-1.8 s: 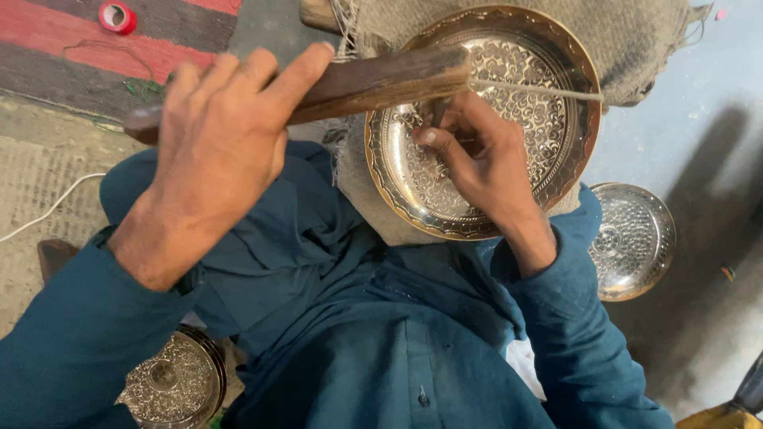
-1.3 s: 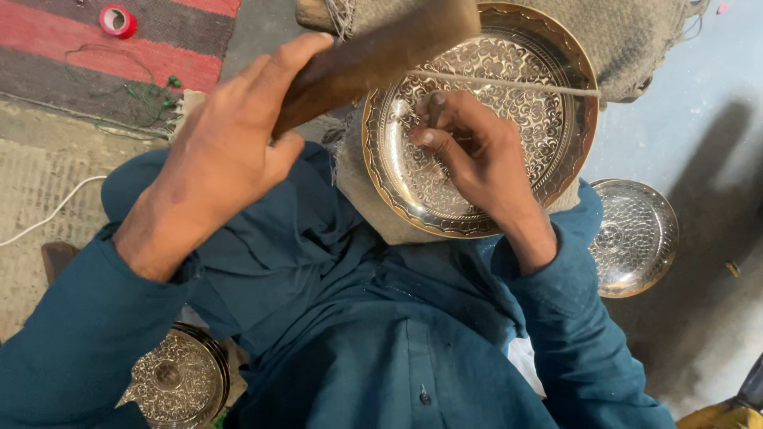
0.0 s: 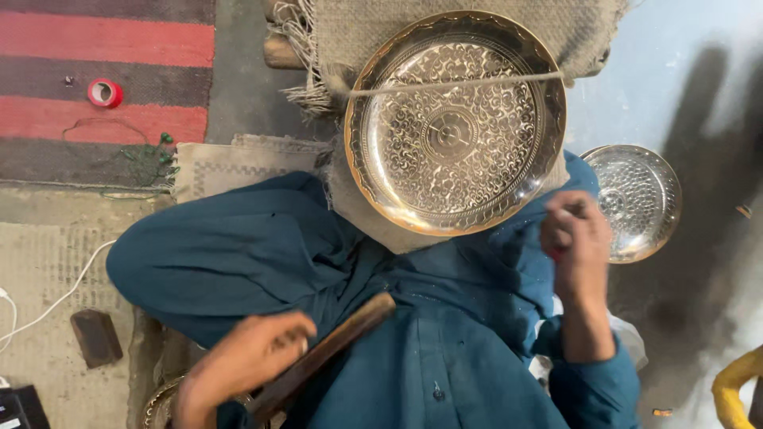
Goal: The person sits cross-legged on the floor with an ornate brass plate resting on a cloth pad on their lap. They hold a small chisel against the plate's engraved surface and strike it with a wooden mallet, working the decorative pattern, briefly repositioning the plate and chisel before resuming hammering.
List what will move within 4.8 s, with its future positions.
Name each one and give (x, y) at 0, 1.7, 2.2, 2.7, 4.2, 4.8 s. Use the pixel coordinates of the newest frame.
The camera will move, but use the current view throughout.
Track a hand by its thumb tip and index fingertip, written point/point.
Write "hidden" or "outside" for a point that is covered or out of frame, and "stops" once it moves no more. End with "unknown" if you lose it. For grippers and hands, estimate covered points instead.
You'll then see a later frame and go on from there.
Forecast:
small metal chisel with red tape: (565, 232) (390, 237) hidden hidden hidden hidden
engraved brass plate with wavy rim pattern: (454, 124) (571, 419) outside outside hidden hidden
shiny engraved brass plate: (169, 405) hidden hidden hidden outside outside
left hand: (301, 343)/(311, 327) (391, 232)/(417, 222) (445, 182)/(477, 158) (442, 245)/(476, 190) outside outside
right hand: (564, 211)/(558, 206) outside outside outside (300, 282)/(312, 289) (281, 316)/(298, 309)

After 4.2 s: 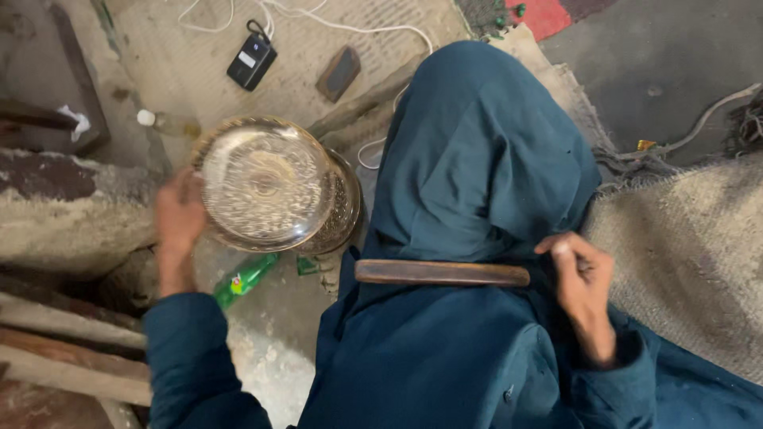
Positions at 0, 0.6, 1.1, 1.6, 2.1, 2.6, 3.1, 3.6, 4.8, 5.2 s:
small metal chisel with red tape: hidden hidden hidden outside outside (578, 421) hidden hidden outside outside
shiny engraved brass plate: (262, 185) (308, 177) (328, 61) (580, 336) outside outside outside stops
left hand: (204, 161)/(200, 147) (255, 150)/(266, 149) (251, 73)/(251, 64) unknown
right hand: (553, 227)/(534, 238) (552, 235)/(539, 242) (625, 357)/(576, 315) outside/(640, 416) outside outside outside outside outside outside

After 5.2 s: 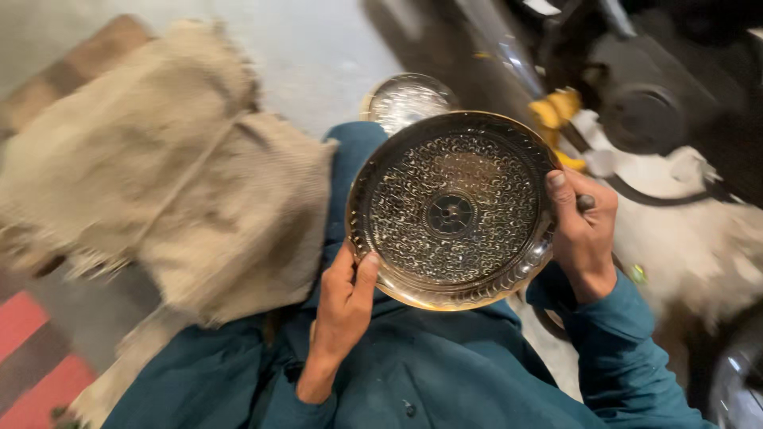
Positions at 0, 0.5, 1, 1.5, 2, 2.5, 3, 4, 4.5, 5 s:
wooden mallet stick: (310, 327) (310, 327) (310, 327) (310, 327) (310, 327) (310, 327) (310, 327) (310, 327) (310, 327) (317, 371)
small metal chisel with red tape: (584, 203) (427, 130) (384, 142) (341, 154) (316, 145) (272, 53) hidden hidden hidden (268, 171)
engraved brass plate with hatched rim pattern: (454, 211) (319, 183) outside (115, 121) (199, 166) (189, 166) (193, 163) (210, 168) stops
left hand: (374, 256)/(377, 233) (256, 249)/(258, 240) (29, 356)/(25, 352) (72, 207)/(65, 194) (136, 201)/(129, 209) (89, 239)/(112, 253) (80, 195)/(88, 199) (102, 217)/(106, 214) (124, 284)/(121, 275) (333, 380)/(305, 367)
right hand: (557, 170)/(548, 197) (394, 113)/(387, 138) (239, 130)/(215, 111) (319, 181)/(314, 178) (320, 179)/(300, 181) (237, 50)/(238, 48) (221, 138)/(226, 139) (232, 148)/(237, 145) (290, 106)/(292, 96) (273, 168)/(257, 155)

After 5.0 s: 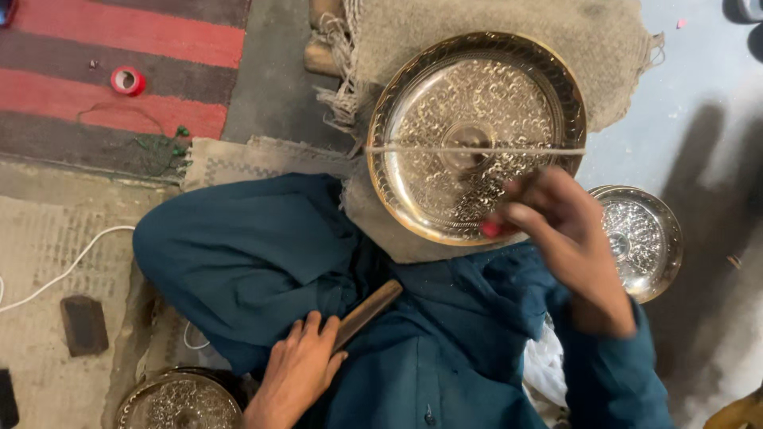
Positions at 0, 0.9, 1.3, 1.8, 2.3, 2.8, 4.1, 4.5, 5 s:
wooden mallet stick: (340, 334) (339, 339) (345, 324) (305, 322) (316, 187) (327, 130) (323, 124) (326, 117) (322, 181)
small metal chisel with red tape: (510, 205) (553, 157) (417, 175) (410, 165) (422, 164) (421, 163) (423, 164) (423, 164) (406, 170)
left hand: (343, 356)/(336, 321) (360, 126)/(361, 109) (342, 326)/(332, 311) (290, 358)/(284, 314) (302, 234)/(300, 174) (304, 185)/(324, 106) (300, 179)/(321, 109) (292, 174)/(324, 109) (317, 228)/(304, 167)
right hand: (519, 210)/(518, 184) (539, 173)/(544, 152) (429, 195)/(424, 177) (412, 186)/(404, 160) (417, 183)/(418, 160) (415, 183)/(421, 163) (418, 185)/(417, 165) (420, 185)/(422, 167) (417, 188)/(405, 164)

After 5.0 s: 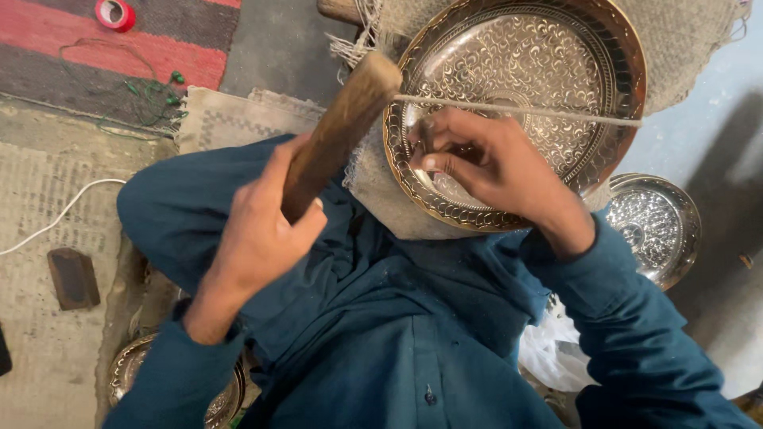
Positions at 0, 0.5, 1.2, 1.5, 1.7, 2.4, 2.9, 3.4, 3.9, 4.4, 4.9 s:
wooden mallet stick: (328, 149) (332, 130) (324, 140) (330, 110) (334, 124) (332, 117) (326, 149) (329, 123) (321, 146) (321, 135) (341, 145)
small metal chisel with red tape: (422, 141) (426, 142) (425, 143) (426, 140) (426, 139) (425, 140) (430, 145) (429, 142) (433, 145) (437, 129) (437, 135)
left hand: (318, 199)/(308, 129) (311, 186)/(302, 107) (312, 171)/(328, 91) (317, 169)/(320, 88) (314, 171)/(321, 95) (312, 174)/(323, 96) (310, 181)/(324, 105) (320, 187)/(311, 104) (307, 182)/(323, 102) (298, 182)/(304, 111) (324, 196)/(318, 125)
right hand: (432, 163)/(422, 134) (428, 165)/(429, 142) (430, 162)/(424, 138) (431, 163)/(425, 137) (434, 160)/(425, 134) (434, 160)/(427, 140) (439, 160)/(433, 138) (432, 166)/(430, 144) (432, 164)/(434, 146) (436, 155)/(435, 137) (437, 159)/(438, 131)

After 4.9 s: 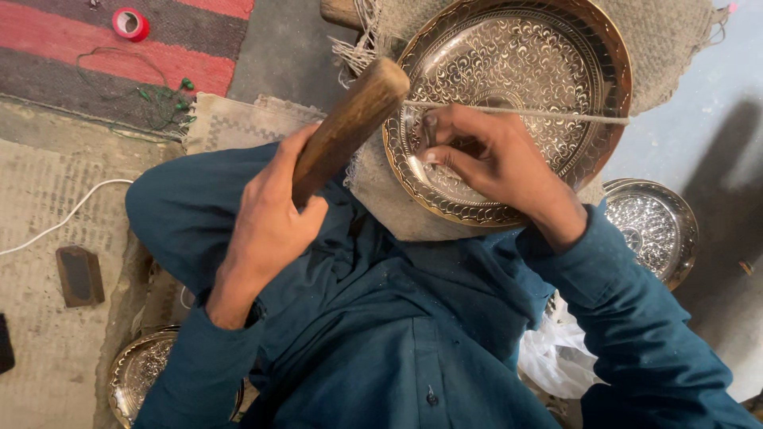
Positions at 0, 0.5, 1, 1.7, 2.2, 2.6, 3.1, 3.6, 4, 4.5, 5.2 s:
wooden mallet stick: (334, 143) (348, 119) (352, 101) (344, 94) (325, 138) (283, 157) (315, 187) (338, 194) (348, 191) (352, 183) (344, 160)
small metal chisel with red tape: (428, 135) (443, 129) (443, 125) (440, 128) (442, 134) (438, 127) (497, 133) (428, 131) (426, 135) (432, 133) (434, 136)
left hand: (318, 193)/(312, 123) (322, 170)/(330, 89) (323, 154)/(339, 76) (319, 158)/(332, 80) (315, 166)/(327, 91) (332, 199)/(308, 161) (367, 214)/(355, 191) (360, 240)/(335, 201) (361, 241)/(342, 197) (352, 231)/(333, 177) (326, 196)/(329, 128)
right hand: (428, 158)/(429, 131) (439, 149)/(442, 137) (441, 149)/(445, 135) (439, 150)/(442, 135) (436, 151)/(442, 138) (439, 148)/(452, 141) (490, 150)/(499, 146) (435, 156)/(428, 128) (436, 152)/(426, 130) (441, 152)/(431, 130) (440, 152)/(439, 141)

